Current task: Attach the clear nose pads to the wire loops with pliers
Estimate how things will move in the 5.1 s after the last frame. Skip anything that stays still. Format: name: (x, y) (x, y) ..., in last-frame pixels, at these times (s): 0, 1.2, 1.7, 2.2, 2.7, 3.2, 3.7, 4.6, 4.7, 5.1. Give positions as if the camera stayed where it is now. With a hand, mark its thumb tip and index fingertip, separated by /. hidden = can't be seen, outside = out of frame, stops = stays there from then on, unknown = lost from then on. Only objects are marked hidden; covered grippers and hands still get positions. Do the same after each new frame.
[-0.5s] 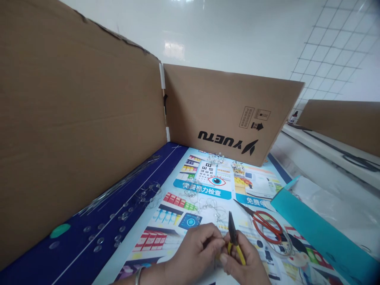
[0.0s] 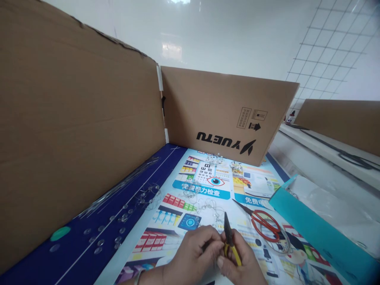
thin wire loop with clear nose pad: (221, 253) (216, 230) (208, 229) (208, 229) (208, 231) (208, 226) (209, 226) (207, 224) (206, 227) (206, 230)
left hand: (220, 243)/(220, 251) (210, 215)/(209, 223) (209, 210)/(206, 217) (209, 214)/(206, 220) (210, 216)/(207, 223) (210, 211)/(206, 219) (209, 215)/(208, 220) (209, 213)/(205, 222) (209, 213)/(205, 223) (211, 217)/(207, 226)
right hand: (218, 258)/(219, 242) (234, 242)/(233, 229) (238, 236)/(231, 226) (240, 236)/(231, 227) (239, 235)/(232, 229) (235, 238)/(230, 232) (229, 248)/(225, 243) (236, 239)/(230, 229) (236, 240)/(229, 230) (236, 243)/(227, 234)

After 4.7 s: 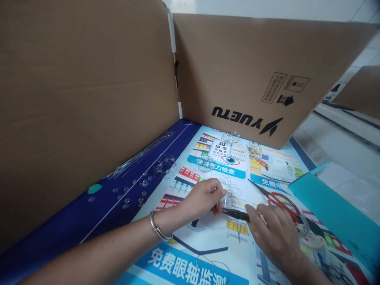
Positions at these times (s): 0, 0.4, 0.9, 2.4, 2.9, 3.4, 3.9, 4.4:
yellow-handled pliers: (243, 216) (241, 218) (240, 218) (242, 230) (255, 209) (266, 233) (258, 233) (257, 234)
thin wire loop with clear nose pad: (224, 202) (223, 205) (223, 204) (230, 217) (231, 203) (228, 223) (226, 221) hidden
left hand: (228, 190)/(224, 199) (230, 193)/(224, 201) (229, 193)/(224, 201) (232, 209)/(230, 215) (231, 196)/(229, 203) (225, 225)/(222, 225) (222, 224)/(220, 222) (226, 267)/(228, 262)
right hand: (254, 218)/(247, 209) (254, 221)/(245, 211) (253, 223)/(244, 212) (242, 237)/(253, 249) (251, 215)/(249, 206) (262, 238)/(259, 227) (258, 242)/(255, 227) (256, 242)/(254, 227)

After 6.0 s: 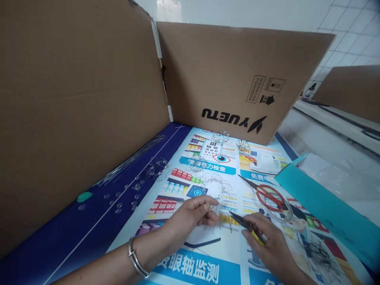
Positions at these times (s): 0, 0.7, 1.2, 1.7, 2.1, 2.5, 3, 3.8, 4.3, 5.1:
yellow-handled pliers: (247, 225) (242, 238) (240, 237) (240, 240) (243, 230) (242, 237) (240, 240) (240, 242) (239, 239) (242, 239)
thin wire loop with clear nose pad: (216, 210) (216, 218) (218, 222) (218, 226) (216, 223) (218, 230) (217, 232) (217, 235) (221, 229) (223, 228)
left hand: (213, 203)/(218, 204) (214, 214)/(216, 215) (216, 217)/(215, 222) (220, 218)/(224, 222) (219, 209)/(216, 219) (221, 215)/(217, 226) (220, 219)/(217, 229) (221, 220)/(218, 231) stops
right hand: (246, 231)/(244, 220) (240, 247)/(237, 233) (240, 245)/(237, 239) (238, 247)/(235, 241) (249, 236)/(246, 223) (255, 239)/(245, 229) (255, 242)/(244, 234) (253, 242)/(245, 237) (251, 243)/(243, 234) (247, 247)/(244, 237)

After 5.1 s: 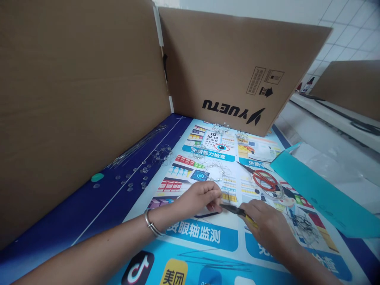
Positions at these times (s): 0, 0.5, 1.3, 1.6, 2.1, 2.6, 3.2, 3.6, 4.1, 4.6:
yellow-handled pliers: (240, 211) (233, 212) (231, 214) (231, 215) (230, 215) (231, 216) (230, 216) (231, 222) (231, 226) (234, 217)
thin wire loop with clear nose pad: (224, 199) (224, 201) (225, 204) (225, 204) (224, 206) (224, 207) (225, 204) (225, 208) (227, 211) (213, 199)
left hand: (222, 192)/(221, 201) (222, 188)/(225, 194) (225, 194)/(226, 201) (225, 194)/(227, 202) (224, 196)/(228, 205) (225, 196)/(227, 206) (224, 195)/(227, 201) (225, 203)/(229, 211) (227, 209)/(232, 218) (212, 190)/(211, 198)
right hand: (244, 216)/(241, 210) (245, 214)/(237, 206) (243, 215)/(235, 208) (244, 216)/(234, 208) (244, 217)/(234, 209) (243, 217)/(234, 209) (237, 221)/(233, 212) (232, 228)/(235, 225) (232, 232)/(235, 230) (235, 223)/(235, 215)

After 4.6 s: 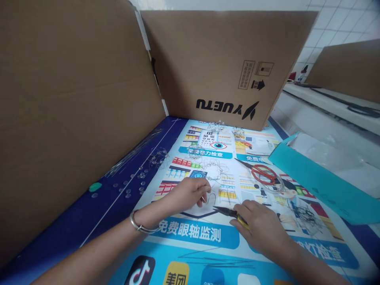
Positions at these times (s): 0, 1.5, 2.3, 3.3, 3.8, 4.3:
yellow-handled pliers: (233, 214) (232, 214) (239, 217) (238, 221) (240, 216) (242, 211)
left hand: (209, 189)/(209, 197) (199, 216)/(202, 219) (222, 222)/(225, 224) (229, 221)/(233, 225) (227, 220)/(229, 222) (232, 214)/(226, 223)
right hand: (235, 220)/(235, 212) (235, 220)/(235, 212) (230, 223)/(231, 224) (230, 229)/(229, 229) unknown

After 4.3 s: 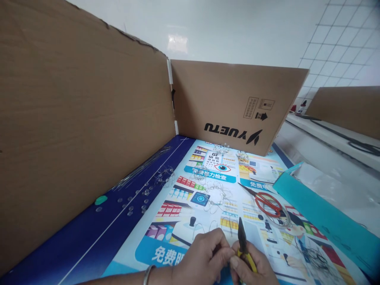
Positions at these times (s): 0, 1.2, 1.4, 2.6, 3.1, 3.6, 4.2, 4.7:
yellow-handled pliers: (243, 245) (241, 240) (242, 241) (238, 244) (241, 247) (240, 250) (240, 243) (236, 251)
thin wire loop with clear nose pad: (232, 253) (217, 229) (218, 231) (218, 232) (218, 229) (221, 230) (220, 224) (220, 233)
left hand: (233, 248)/(226, 258) (218, 212)/(214, 220) (219, 214)/(215, 222) (221, 218)/(216, 225) (219, 217)/(215, 224) (220, 221)/(217, 227) (218, 220)/(213, 226) (222, 226)/(214, 232)
right hand: (230, 254)/(231, 259) (250, 241)/(245, 231) (251, 241)/(244, 233) (248, 244)/(242, 235) (239, 253)/(237, 248) (238, 258)/(249, 271) (244, 246)/(241, 235) (246, 249)/(239, 240)

